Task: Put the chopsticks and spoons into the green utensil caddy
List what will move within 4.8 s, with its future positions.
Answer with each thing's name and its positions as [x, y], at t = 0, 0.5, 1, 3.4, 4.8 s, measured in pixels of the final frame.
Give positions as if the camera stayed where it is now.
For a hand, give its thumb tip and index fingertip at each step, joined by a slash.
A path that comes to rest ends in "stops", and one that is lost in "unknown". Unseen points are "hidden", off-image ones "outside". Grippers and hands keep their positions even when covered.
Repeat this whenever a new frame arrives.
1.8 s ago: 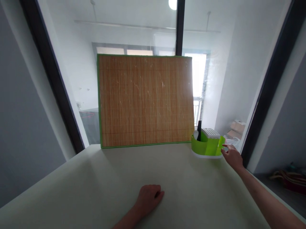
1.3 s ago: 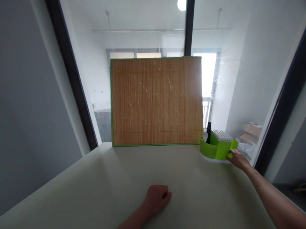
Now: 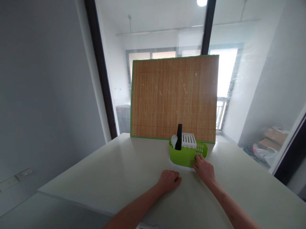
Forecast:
bunch of white spoons: [174, 141] [170, 142] [170, 141] [106, 181] [120, 168]
left hand: [180, 179]/[176, 181] [180, 179]/[177, 182] [180, 179]/[176, 182] [121, 167]/[122, 163] [144, 140]/[141, 140]
right hand: [193, 161]/[195, 161] [193, 164]/[191, 158] [192, 166]/[190, 159] [192, 171]/[189, 167] [190, 171]/[187, 169]

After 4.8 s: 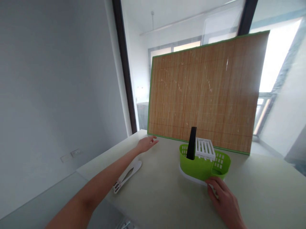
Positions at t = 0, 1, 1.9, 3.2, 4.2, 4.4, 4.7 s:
green utensil caddy: [203, 165] [203, 165] [203, 165] [203, 165] [204, 161] [204, 161] [195, 157]
bunch of black chopsticks: [192, 144] [190, 144] [144, 126] [115, 167] [109, 170] stops
left hand: [158, 140]/[156, 139] [194, 136]/[193, 139] [153, 120]/[149, 123] [129, 161]/[127, 160] [213, 177]/[217, 174] [224, 180]/[224, 178] [208, 172]/[208, 172]
right hand: [210, 187]/[206, 183] [209, 186]/[204, 183] [209, 189]/[205, 186] [209, 190]/[206, 187] [200, 199]/[196, 198] [201, 199]/[197, 197] [199, 198]/[195, 200]

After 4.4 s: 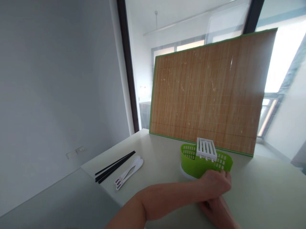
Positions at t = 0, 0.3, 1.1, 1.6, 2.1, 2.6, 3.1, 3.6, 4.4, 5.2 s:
green utensil caddy: [205, 162] [196, 158] [139, 134] stops
bunch of white spoons: [130, 172] [130, 172] [130, 172] [130, 172] [130, 172] [130, 172] [130, 172] [132, 168] [177, 190] [208, 209]
left hand: [226, 181]/[226, 180] [210, 172]/[210, 173] [146, 142]/[145, 139] [142, 141]/[143, 139] [180, 180]/[177, 178] [193, 204]/[189, 201] [194, 204]/[190, 201] [136, 176]/[136, 165] [170, 201]/[175, 192] unknown
right hand: [202, 199]/[198, 197] [200, 199]/[196, 200] [202, 196]/[200, 197] [202, 197]/[200, 197] [200, 198]/[199, 201] [200, 198]/[197, 198] [200, 198]/[198, 198] [200, 198]/[198, 197] [203, 191]/[201, 184] [204, 193]/[203, 192]

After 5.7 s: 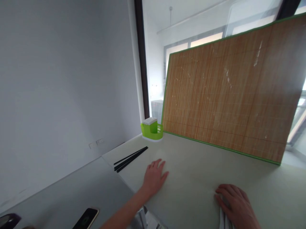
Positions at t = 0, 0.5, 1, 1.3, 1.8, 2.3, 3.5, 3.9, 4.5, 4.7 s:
green utensil caddy: [152, 130] [152, 130] [152, 130] [152, 130] [152, 130] [152, 129] [203, 152] [214, 159] [216, 161] [216, 161]
bunch of black chopsticks: [130, 159] [132, 157] [174, 188] [207, 201] [211, 204] [219, 203] stops
left hand: [165, 172]/[165, 162] [137, 158]/[133, 156] [176, 189]/[173, 183] [212, 219]/[205, 200] [208, 205]/[202, 193] [164, 141]/[163, 136] [219, 166]/[219, 166] [239, 177]/[237, 178] [222, 182]/[219, 180] [208, 193]/[206, 191]
right hand: [218, 197]/[217, 193] [216, 198]/[215, 193] [214, 200]/[214, 200] [214, 201]/[217, 205] [213, 201]/[218, 207] [214, 199]/[215, 203] [221, 197]/[215, 186] [220, 197]/[218, 190] [219, 196]/[216, 188] [219, 197]/[215, 187]

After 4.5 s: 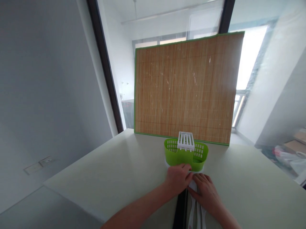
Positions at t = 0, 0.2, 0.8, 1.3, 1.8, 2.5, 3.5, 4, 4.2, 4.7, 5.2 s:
pair of black chopsticks: hidden hidden [179, 202] [179, 198] [178, 201] [166, 202] [161, 170] [177, 178] [178, 180] [161, 130] [177, 138]
left hand: [192, 174]/[190, 172] [181, 188]/[180, 186] [180, 193]/[178, 190] [179, 191]/[177, 191] [178, 190]/[177, 190] [168, 191]/[164, 187] [162, 167]/[164, 166] [177, 177]/[178, 177] [178, 180]/[179, 179] [162, 130]/[162, 129] [177, 134]/[176, 134]
right hand: [190, 188]/[188, 180] [191, 188]/[187, 180] [191, 188]/[187, 179] [190, 187]/[186, 179] [183, 197]/[179, 191] [183, 196]/[181, 193] [182, 195]/[179, 185] [176, 196]/[177, 199] [175, 197]/[177, 199] [194, 178]/[192, 172] [199, 174]/[198, 169]

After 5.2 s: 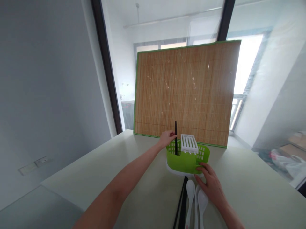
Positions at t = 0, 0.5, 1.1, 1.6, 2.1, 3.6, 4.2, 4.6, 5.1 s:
pair of black chopsticks: hidden hidden hidden [176, 203] [168, 190] [178, 184] [169, 128] [175, 139] [179, 140]
left hand: [176, 136]/[176, 136] [180, 140]/[179, 140] [179, 192]/[176, 188] [181, 209]/[175, 199] [163, 195]/[165, 190] [180, 186]/[182, 183] [171, 128]/[170, 127] [177, 137]/[175, 136] [179, 140]/[178, 138]
right hand: [198, 175]/[196, 170] [198, 177]/[197, 173] [195, 183]/[191, 178] [189, 186]/[185, 184] [189, 188]/[184, 186] [177, 197]/[178, 201] [181, 195]/[177, 193] [183, 192]/[179, 192] [183, 192]/[179, 192]

